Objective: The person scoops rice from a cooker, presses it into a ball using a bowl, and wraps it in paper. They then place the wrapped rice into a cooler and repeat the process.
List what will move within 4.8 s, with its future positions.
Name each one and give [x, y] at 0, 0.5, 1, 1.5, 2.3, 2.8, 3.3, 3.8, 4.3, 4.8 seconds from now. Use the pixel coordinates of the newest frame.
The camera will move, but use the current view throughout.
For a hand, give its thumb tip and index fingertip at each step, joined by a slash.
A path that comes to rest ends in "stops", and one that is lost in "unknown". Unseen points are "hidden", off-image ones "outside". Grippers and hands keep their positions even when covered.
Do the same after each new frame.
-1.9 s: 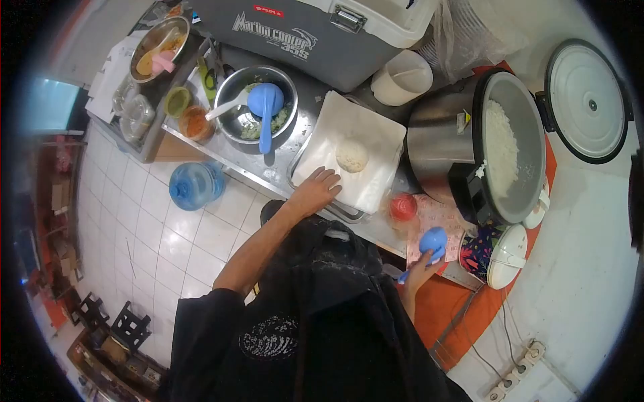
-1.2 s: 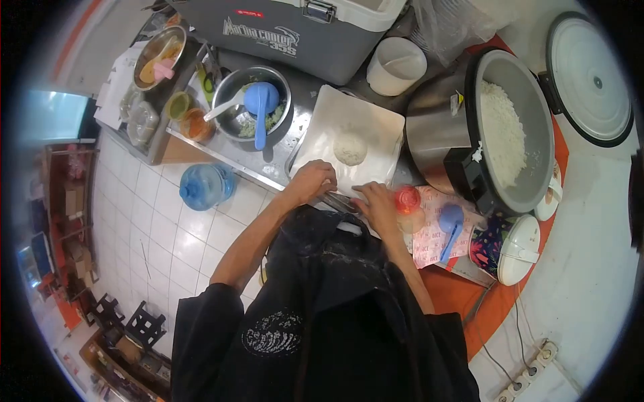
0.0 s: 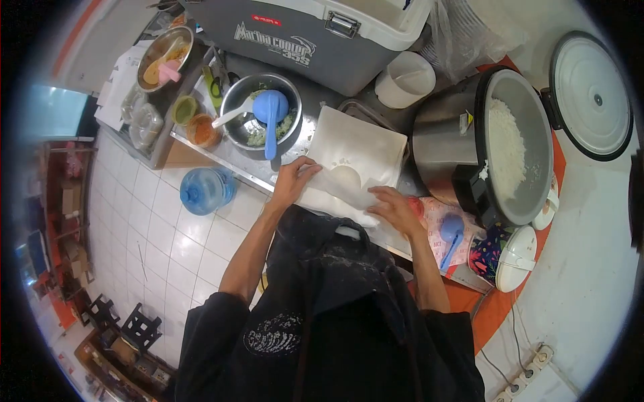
white wrapping paper sheet: [352, 167] [353, 169] [351, 167] [349, 164] [347, 183] [350, 188] [345, 185] [349, 180] [345, 183] [342, 179]
left hand: [318, 167]/[315, 166] [323, 163]/[317, 160] [347, 207]/[353, 184] [344, 205]/[353, 183] [349, 190]/[358, 172] [341, 199]/[356, 174] [313, 186]/[324, 179] [328, 164]/[332, 159] [321, 182]/[322, 176] [323, 181]/[324, 176]
right hand: [370, 209]/[375, 202] [377, 194]/[384, 197] [387, 171]/[393, 172] [370, 160]/[372, 154] [360, 205]/[358, 198] [346, 197]/[367, 175] [365, 206]/[364, 200] [365, 190]/[372, 178] [360, 200]/[363, 193] [336, 182]/[355, 181]

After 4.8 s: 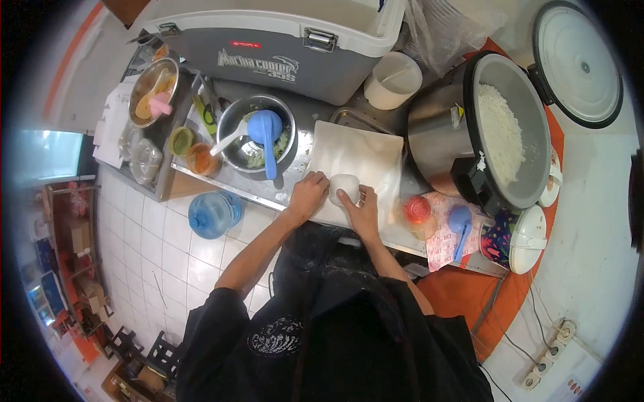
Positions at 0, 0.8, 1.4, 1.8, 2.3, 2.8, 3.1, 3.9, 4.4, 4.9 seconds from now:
blue plastic rice scoop: [460, 220] [460, 220] [460, 220] [460, 220] [460, 220] [550, 228] [528, 118] [473, 100] [479, 131] [491, 161]
white wrapping paper sheet: [344, 188] [361, 132] [230, 29] [217, 35] hidden hidden hidden hidden hidden hidden
ball of white rice: [344, 188] [361, 132] [230, 29] [217, 35] hidden hidden hidden hidden hidden hidden
left hand: [327, 192]/[326, 187] [299, 143]/[278, 112] [212, 65]/[206, 37] [213, 58]/[204, 28] [206, 35]/[182, 23] [466, 183]/[453, 130] [491, 175]/[470, 135] [489, 183]/[481, 147] [491, 190]/[490, 161] [493, 183]/[489, 160]
right hand: [339, 192]/[358, 188] [360, 153]/[381, 113] [223, 33]/[244, 20] [223, 13]/[234, 9] [585, 234]/[577, 224] [532, 258]/[539, 255] [532, 127]/[531, 116] [479, 109]/[470, 101] [485, 133]/[479, 120] [494, 153]/[483, 146]

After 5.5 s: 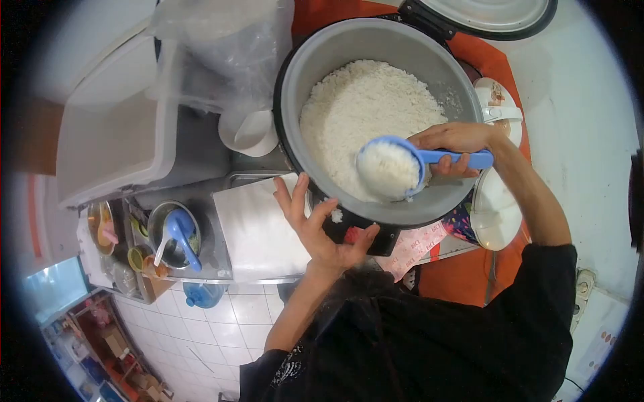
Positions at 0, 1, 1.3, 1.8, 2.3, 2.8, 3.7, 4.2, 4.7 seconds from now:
blue plastic rice scoop: [394, 167] [266, 236] [268, 234] [303, 240] [393, 236] stops
ball of white rice: [387, 169] hidden hidden [268, 235] [268, 235] [268, 235] [268, 235] hidden hidden
left hand: [374, 222]/[334, 198] [271, 264]/[238, 231] [272, 264]/[239, 228] [271, 275]/[250, 249] [272, 278]/[272, 270] [270, 277]/[269, 268] [262, 272]/[261, 267] [243, 249]/[242, 244] [283, 269]/[277, 249]
right hand: [418, 150]/[403, 162] [269, 252]/[260, 231] [271, 249]/[263, 230] [307, 260]/[317, 238] [371, 252]/[386, 237] [298, 273]/[302, 268] [300, 270]/[302, 265] [298, 237]/[304, 233] [278, 217]/[279, 206]

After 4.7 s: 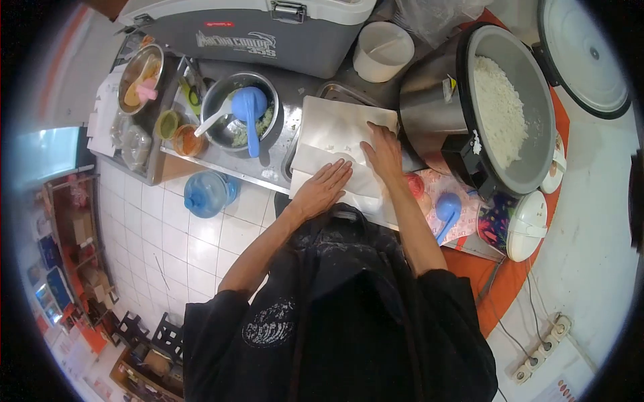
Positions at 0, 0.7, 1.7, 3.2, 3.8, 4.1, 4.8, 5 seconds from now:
white wrapping paper sheet: [344, 156] [341, 175] [340, 174] [336, 171] [330, 165] [326, 163] outside [223, 2]
ball of white rice: hidden hidden [342, 174] [336, 171] [329, 165] [326, 164] outside [222, 2]
left hand: [344, 193]/[350, 170] [335, 194]/[345, 174] [320, 187]/[334, 166] [318, 172]/[317, 165] [315, 178]/[314, 166] [317, 170]/[300, 156] [203, 18]/[187, 4] [208, 32]/[197, 15]
right hand: [367, 140]/[372, 131] [352, 182]/[353, 176] [346, 200]/[359, 175] [345, 178]/[353, 174] [335, 164]/[341, 158] [337, 161]/[331, 146] outside outside

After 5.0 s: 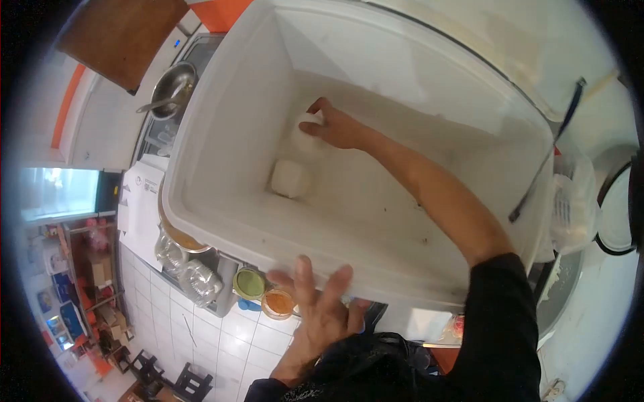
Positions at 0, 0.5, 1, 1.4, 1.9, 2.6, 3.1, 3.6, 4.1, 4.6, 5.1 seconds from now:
blue plastic rice scoop: [486, 328] [486, 328] [486, 328] [485, 332] [567, 333] [528, 247] [513, 294] [536, 277] [524, 309] [524, 307] [534, 312]
white wrapping paper sheet: [309, 133] [301, 145] [301, 145] [301, 145] [301, 145] [301, 145] [301, 145] [301, 145] [301, 145] hidden hidden
ball of white rice: [309, 133] [301, 145] [301, 145] [301, 145] [301, 145] [301, 145] [301, 145] [301, 145] [301, 145] hidden hidden
left hand: [361, 293]/[343, 265] [362, 285]/[321, 250] [404, 365]/[371, 330] [526, 350]/[534, 335] [525, 334]/[534, 320] [524, 334]/[527, 319] [521, 337]/[525, 320] stops
right hand: [302, 129]/[312, 112] [326, 132]/[331, 112] [547, 346]/[543, 346] [482, 344]/[493, 338] [561, 348]/[566, 338] [537, 262]/[538, 246] [530, 296]/[529, 278] [549, 282]/[546, 268] [537, 308]/[528, 298] [536, 304]/[528, 292] [550, 310]/[539, 303]

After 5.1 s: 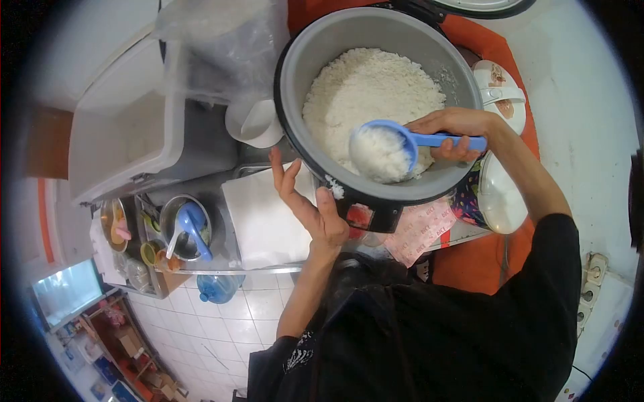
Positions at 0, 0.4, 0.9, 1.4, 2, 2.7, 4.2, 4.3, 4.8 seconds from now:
blue plastic rice scoop: [387, 150] [417, 180] [269, 224] [269, 222] [296, 224] [402, 222] stops
white wrapping paper sheet: [268, 217] [268, 217] [268, 217] [268, 217] [268, 217] [268, 217] [270, 232] [270, 232] [273, 225]
ball of white rice: [379, 153] [366, 193] hidden hidden [243, 257] [243, 257] [243, 257] [243, 257] hidden
left hand: [318, 190]/[294, 160] [242, 241]/[231, 229] [273, 249]/[243, 229] [286, 252]/[243, 228] [283, 264]/[251, 241] [289, 262]/[287, 252] [261, 276]/[260, 271] [250, 261]/[252, 259] [270, 253]/[259, 242]
right hand: [414, 130]/[395, 136] [437, 190]/[410, 199] [277, 239]/[270, 213] [276, 232]/[275, 208] [302, 238]/[310, 214] [320, 261]/[316, 247] [300, 262]/[301, 259] [294, 245]/[298, 241] [298, 223]/[303, 219]

